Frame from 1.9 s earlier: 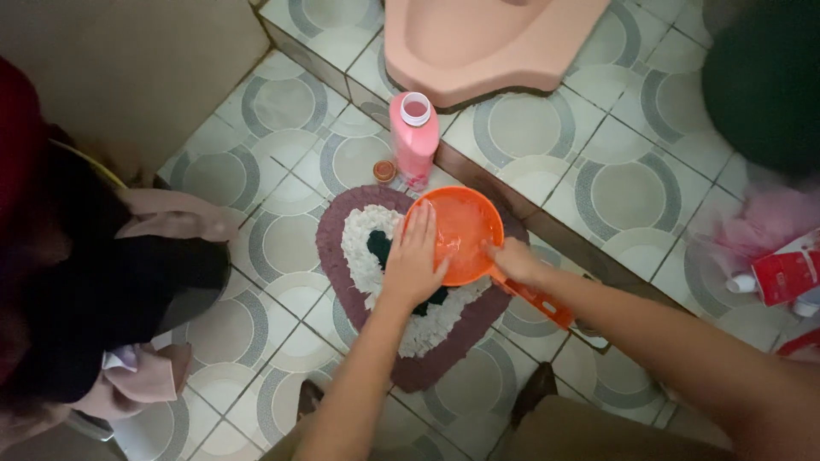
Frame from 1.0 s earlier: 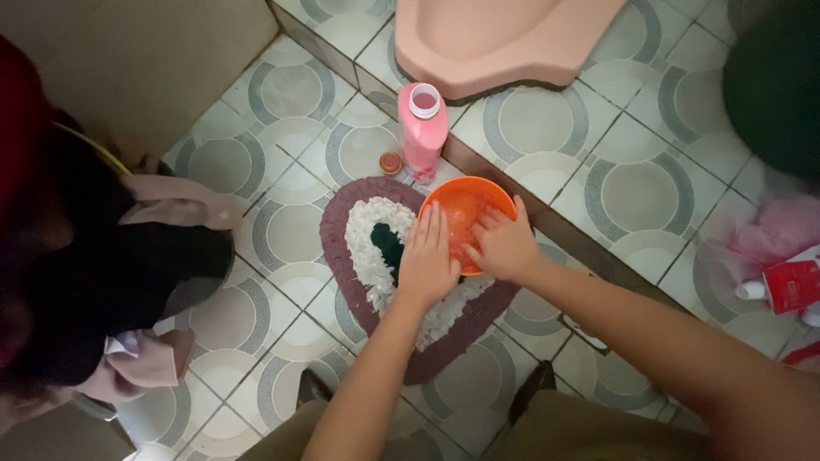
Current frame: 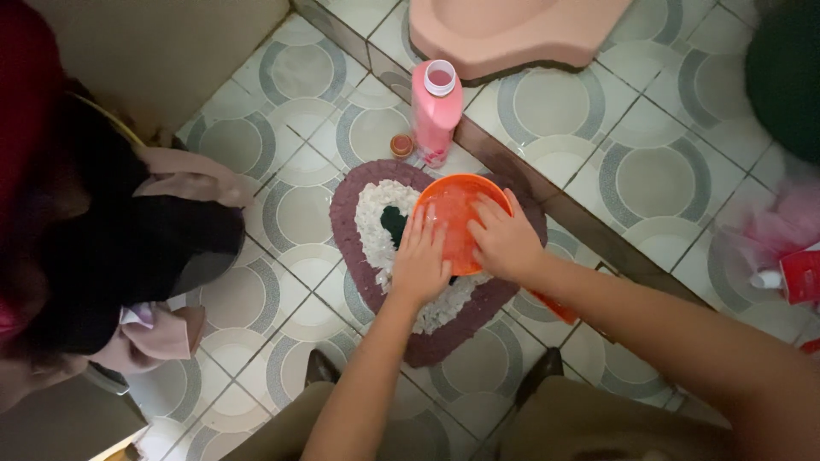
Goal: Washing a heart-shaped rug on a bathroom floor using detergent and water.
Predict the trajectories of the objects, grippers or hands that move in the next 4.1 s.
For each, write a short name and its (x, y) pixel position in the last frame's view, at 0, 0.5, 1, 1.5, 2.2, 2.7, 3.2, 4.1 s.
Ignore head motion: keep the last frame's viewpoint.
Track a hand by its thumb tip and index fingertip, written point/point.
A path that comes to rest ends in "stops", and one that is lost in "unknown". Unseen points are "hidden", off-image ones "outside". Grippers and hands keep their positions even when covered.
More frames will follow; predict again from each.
left hand: (446, 260)/(439, 221) (444, 250)/(430, 201) (430, 257)/(405, 210) (442, 244)/(408, 203) (426, 257)/(391, 217) (436, 248)/(402, 209) (427, 253)/(406, 213) (434, 239)/(413, 200)
right hand: (477, 250)/(472, 224) (472, 247)/(470, 217) (466, 251)/(462, 229) (477, 243)/(477, 225) (463, 256)/(455, 239) (473, 252)/(472, 236) (472, 255)/(478, 250) (487, 227)/(489, 251)

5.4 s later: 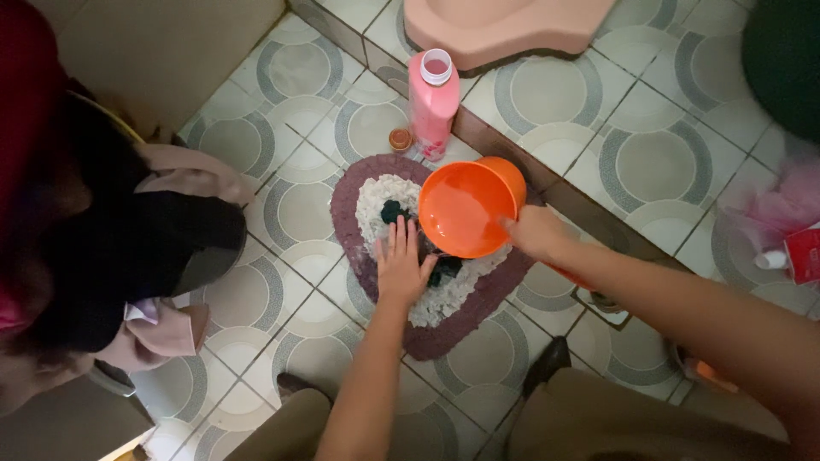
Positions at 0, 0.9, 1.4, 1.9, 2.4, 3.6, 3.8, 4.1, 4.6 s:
orange plastic water dipper: (470, 207) (462, 205) (459, 203) (463, 204) (481, 193) (484, 202) (484, 198) (482, 192) (485, 181)
left hand: (434, 256)/(409, 221) (440, 253)/(405, 215) (429, 243)/(401, 213) (434, 249)/(404, 217) (440, 250)/(410, 217) (453, 267)/(427, 232) (454, 275)/(432, 237) (455, 279)/(434, 240) (450, 274)/(432, 237)
right hand: (501, 222)/(521, 234) (485, 223)/(506, 233) (467, 227)/(488, 244) (485, 235)/(492, 243) (489, 232)/(505, 218) (514, 244)/(533, 241) (515, 240)/(534, 237) (511, 234)/(530, 234) (513, 229)/(533, 227)

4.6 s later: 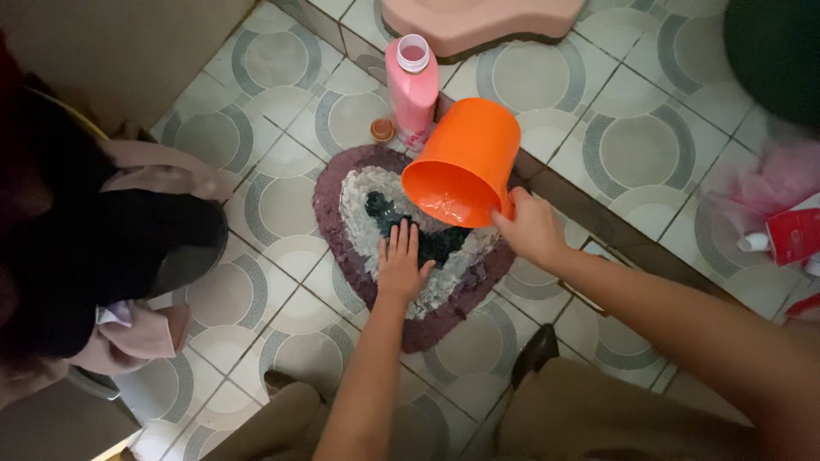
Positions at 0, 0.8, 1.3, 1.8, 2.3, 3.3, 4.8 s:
orange plastic water dipper: (463, 164) (463, 165) (449, 179) (402, 192) (351, 173) (343, 159) (448, 187)
left hand: (432, 260)/(413, 223) (442, 259)/(422, 222) (435, 263)/(414, 226) (399, 264)/(377, 234) (368, 248)/(342, 221) (372, 249)/(344, 218) (427, 247)/(392, 228)
right hand: (492, 213)/(512, 210) (496, 214)/(517, 207) (481, 222)/(501, 216) (436, 239)/(449, 215) (388, 215)/(405, 196) (387, 209)/(399, 189) (459, 223)/(470, 228)

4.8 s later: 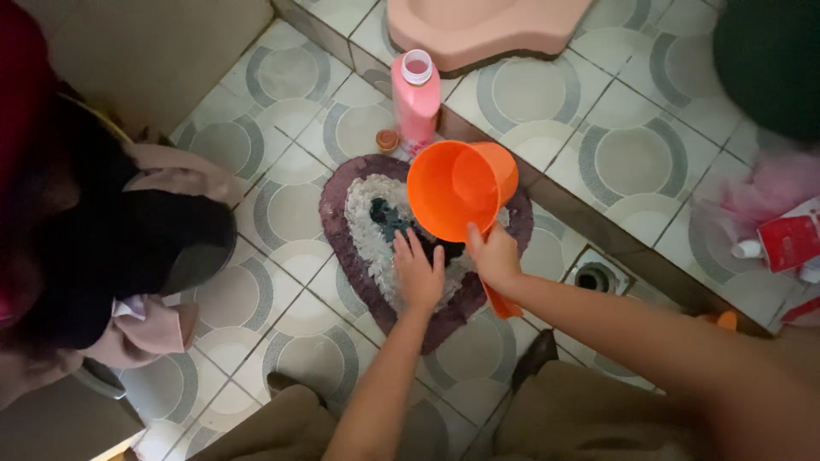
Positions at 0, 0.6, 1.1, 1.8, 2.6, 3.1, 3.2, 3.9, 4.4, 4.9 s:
orange plastic water dipper: (460, 190) (532, 138) (574, 105) (567, 92) (591, 79) stops
left hand: (439, 247)/(406, 229) (531, 218)/(504, 187) (565, 169)/(547, 146) (561, 157)/(532, 120) (560, 170)/(550, 118) (554, 165)/(555, 114) (556, 163)/(558, 111) (506, 192)/(496, 145) (429, 250)/(409, 222) (421, 272)/(398, 242)
right hand: (471, 223)/(481, 229) (549, 180)/(540, 200) (583, 148)/(569, 163) (572, 143)/(599, 132) (589, 138)/(594, 96) (559, 158)/(565, 111) (558, 156)/(568, 107) (510, 196)/(512, 151) (448, 241)/(451, 203) (433, 262)/(435, 226)

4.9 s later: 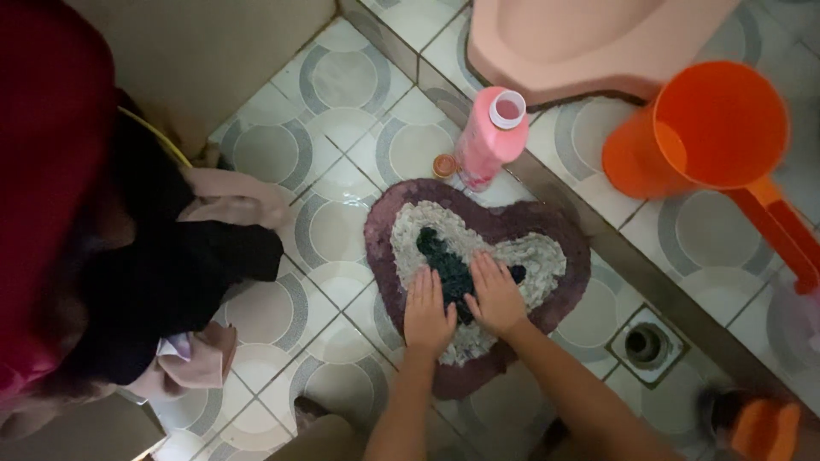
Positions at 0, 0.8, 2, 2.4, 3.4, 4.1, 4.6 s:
left hand: (452, 304)/(433, 270) (416, 264)/(399, 243) (395, 252)/(384, 222) (387, 244)/(366, 219) (388, 235)/(369, 214) (388, 241)/(369, 215) (425, 309)/(403, 276)
right hand: (466, 295)/(473, 259) (425, 269)/(417, 233) (405, 239)/(385, 216) (375, 228)/(367, 209) (385, 232)/(375, 206) (388, 240)/(377, 211) (414, 282)/(415, 250)

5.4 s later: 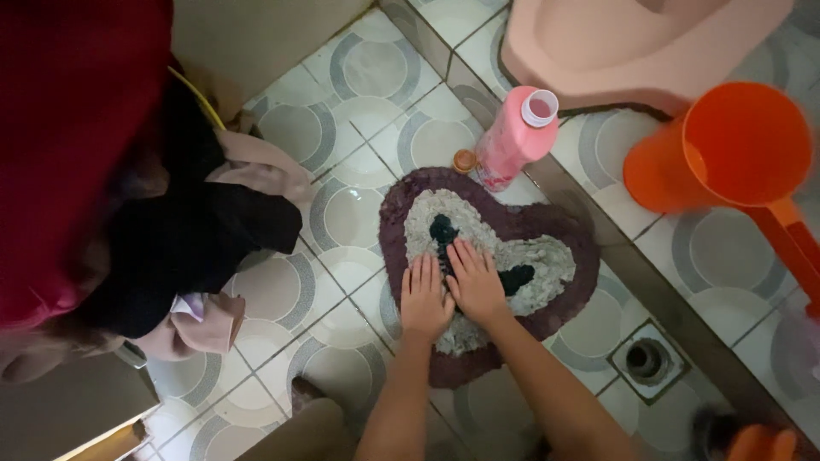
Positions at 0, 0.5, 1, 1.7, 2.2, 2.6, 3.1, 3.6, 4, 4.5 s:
left hand: (448, 289)/(433, 257) (449, 298)/(445, 267) (443, 280)/(438, 256) (430, 236)/(416, 204) (427, 226)/(408, 195) (427, 222)/(419, 191) (444, 192)/(435, 169) (451, 173)/(447, 151) (452, 170)/(451, 147) (448, 171)/(450, 160)
right hand: (447, 276)/(449, 245) (452, 286)/(453, 254) (448, 276)/(448, 245) (434, 234)/(431, 204) (434, 230)/(426, 200) (433, 227)/(429, 195) (460, 185)/(470, 161) (460, 167)/(469, 150) (459, 168)/(464, 155) (462, 171)/(462, 170)

